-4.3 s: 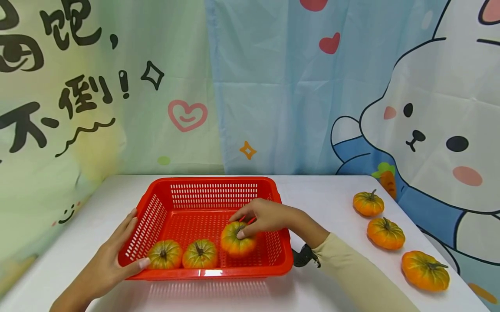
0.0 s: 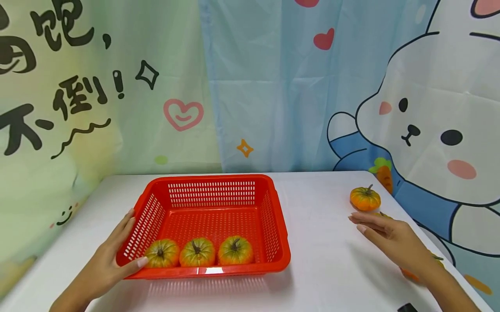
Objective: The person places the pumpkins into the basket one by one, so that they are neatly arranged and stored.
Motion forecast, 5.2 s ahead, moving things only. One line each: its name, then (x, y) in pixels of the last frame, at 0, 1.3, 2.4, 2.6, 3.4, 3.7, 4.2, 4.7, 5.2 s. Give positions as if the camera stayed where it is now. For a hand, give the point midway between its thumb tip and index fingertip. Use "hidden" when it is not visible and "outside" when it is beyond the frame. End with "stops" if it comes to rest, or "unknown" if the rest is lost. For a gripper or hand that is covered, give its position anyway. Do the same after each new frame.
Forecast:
orange-green toy pumpkin: (416, 270) (416, 270) (416, 270) (416, 270) (414, 260) (414, 258) (404, 250) (381, 235) (352, 229)
right hand: (356, 218) (428, 236) (434, 259) (431, 259) (420, 246) (420, 246) (412, 237) (388, 222) (358, 217)

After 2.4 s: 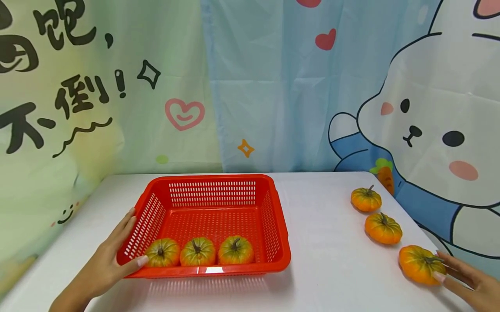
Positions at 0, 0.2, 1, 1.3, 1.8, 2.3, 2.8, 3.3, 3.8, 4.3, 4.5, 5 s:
orange-green toy pumpkin: (422, 265) (422, 265) (416, 262) (415, 260) (405, 251) (383, 236) (354, 230) (335, 228) (314, 219) (291, 212) (279, 212) (252, 200)
right hand: (435, 260) (432, 260) (421, 247) (421, 247) (413, 238) (389, 223) (358, 218) (340, 215) (320, 206) (298, 199) (285, 197) (259, 187)

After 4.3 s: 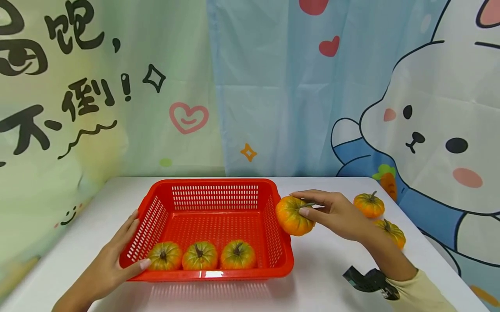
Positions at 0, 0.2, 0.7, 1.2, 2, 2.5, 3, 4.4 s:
orange-green toy pumpkin: (295, 216) (283, 216) (257, 203) (225, 188) (197, 196) (182, 204) (179, 220) (180, 230)
right hand: (301, 203) (288, 201) (262, 191) (232, 176) (205, 185) (190, 193) (185, 209) (191, 221)

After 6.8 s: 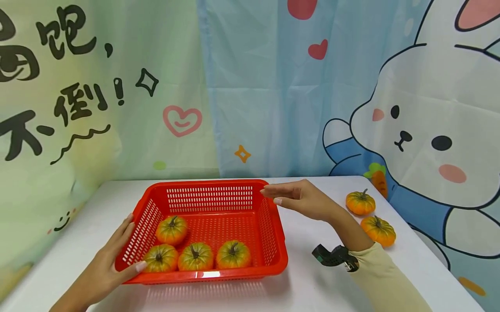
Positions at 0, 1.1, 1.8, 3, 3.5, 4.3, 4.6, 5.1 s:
orange-green toy pumpkin: (378, 232) (378, 232) (378, 232) (376, 231) (375, 233) (372, 221) (363, 217) (342, 202)
right hand: (275, 195) (331, 209) (374, 203) (379, 215) (378, 218) (377, 209) (368, 204) (346, 190)

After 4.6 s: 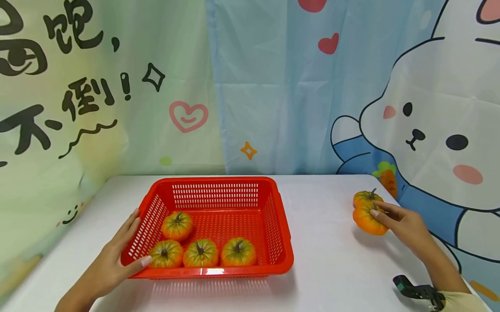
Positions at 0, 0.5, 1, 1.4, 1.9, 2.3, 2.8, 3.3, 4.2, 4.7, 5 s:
orange-green toy pumpkin: (371, 218) (350, 202) (324, 194) (308, 190) (284, 185) (270, 183) (250, 187) (227, 189) (209, 201) (209, 210) (210, 219)
right hand: (376, 205) (354, 189) (327, 183) (311, 178) (289, 174) (274, 171) (253, 173) (230, 177) (212, 190) (212, 199) (213, 208)

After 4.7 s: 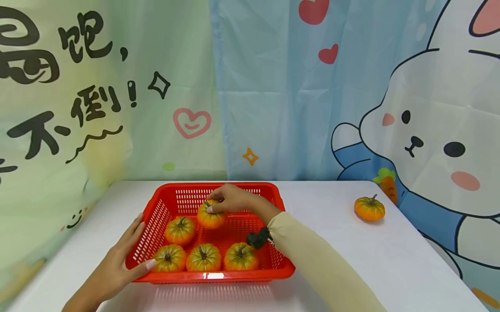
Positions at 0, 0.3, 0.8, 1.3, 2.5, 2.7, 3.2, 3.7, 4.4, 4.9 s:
orange-green toy pumpkin: (212, 214) (213, 222) (214, 231) stops
right hand: (214, 203) (215, 212) (220, 221) (220, 214) (239, 194) (247, 191) (279, 188) (305, 187) (339, 187) (374, 180)

